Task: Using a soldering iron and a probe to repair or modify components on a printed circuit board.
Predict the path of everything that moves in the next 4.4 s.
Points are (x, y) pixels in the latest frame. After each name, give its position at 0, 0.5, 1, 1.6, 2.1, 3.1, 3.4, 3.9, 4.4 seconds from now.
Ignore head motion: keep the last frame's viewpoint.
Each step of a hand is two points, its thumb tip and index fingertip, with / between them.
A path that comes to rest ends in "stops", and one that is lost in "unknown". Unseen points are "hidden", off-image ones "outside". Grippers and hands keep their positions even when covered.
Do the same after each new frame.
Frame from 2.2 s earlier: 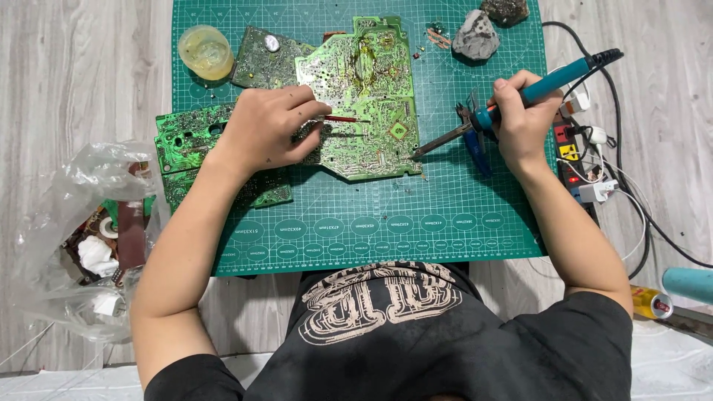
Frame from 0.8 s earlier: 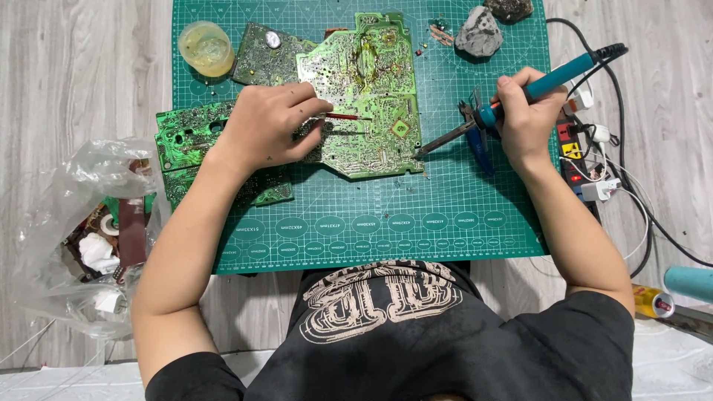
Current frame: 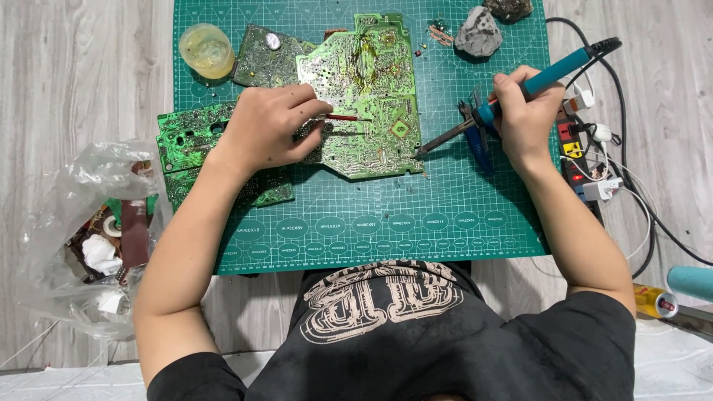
teal soldering iron: (517, 94) (512, 94) (512, 92) (513, 93) (526, 117) (516, 96) (516, 94) (511, 92) (517, 94)
right hand: (498, 74)/(500, 101) (495, 73)/(498, 99) (494, 74)/(497, 99) (496, 73)/(495, 100) (496, 92)/(499, 120) (499, 76)/(501, 100) stops

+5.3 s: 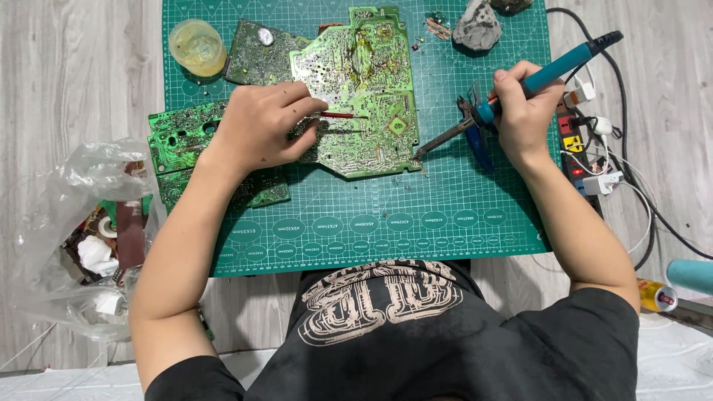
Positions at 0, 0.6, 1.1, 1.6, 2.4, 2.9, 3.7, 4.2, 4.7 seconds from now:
teal soldering iron: (517, 91) (518, 93) (524, 103) (523, 96) (520, 95) (522, 93) (512, 96) (513, 90) (503, 72)
thin red probe: (328, 115) (328, 115) (328, 115) (328, 114) (328, 114) (328, 114) (328, 115) (327, 113) (319, 95)
left hand: (316, 122)/(321, 107) (315, 124)/(320, 109) (316, 123)/(321, 109) (314, 122)/(319, 108) (315, 123)/(320, 109) (315, 123)/(320, 109) (316, 123)/(321, 109) (316, 123)/(319, 106) (311, 106)/(310, 99)
right hand: (499, 71)/(499, 99) (497, 73)/(499, 101) (502, 83)/(507, 105) (507, 74)/(507, 96) (500, 77)/(501, 101) (502, 72)/(503, 99) (488, 77)/(493, 102) (494, 67)/(498, 95) (513, 49)/(496, 60)

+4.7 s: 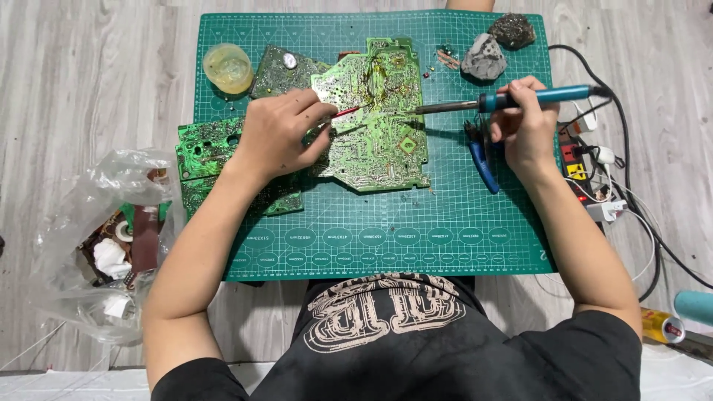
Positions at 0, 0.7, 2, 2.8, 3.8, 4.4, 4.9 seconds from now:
teal soldering iron: (507, 100) (497, 109) (487, 118) (485, 119) (481, 118) stops
thin red probe: (338, 114) (338, 108) (341, 123) stops
left hand: (330, 123)/(328, 117) (328, 108)/(331, 108) (336, 128)/(332, 122) stops
right hand: (516, 80)/(501, 89) (496, 93)/(486, 104) (482, 105)/(472, 116) (480, 106)/(470, 118) (476, 103)/(467, 115) stops

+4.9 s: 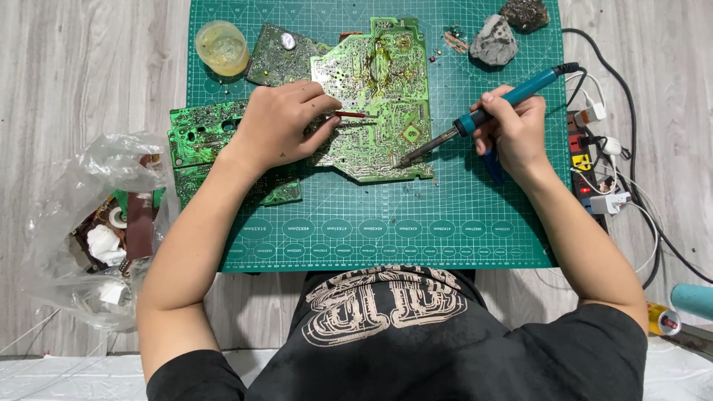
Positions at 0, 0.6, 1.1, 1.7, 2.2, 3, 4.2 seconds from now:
teal soldering iron: (488, 110) (487, 111) (486, 111) (497, 107) (496, 107) (500, 105) (502, 100)
right hand: (483, 94)/(474, 109) (482, 95)/(473, 110) (481, 96)/(472, 109) (496, 88)/(486, 103) (489, 90)/(480, 105) (495, 87)/(487, 102) (500, 81)/(498, 106)

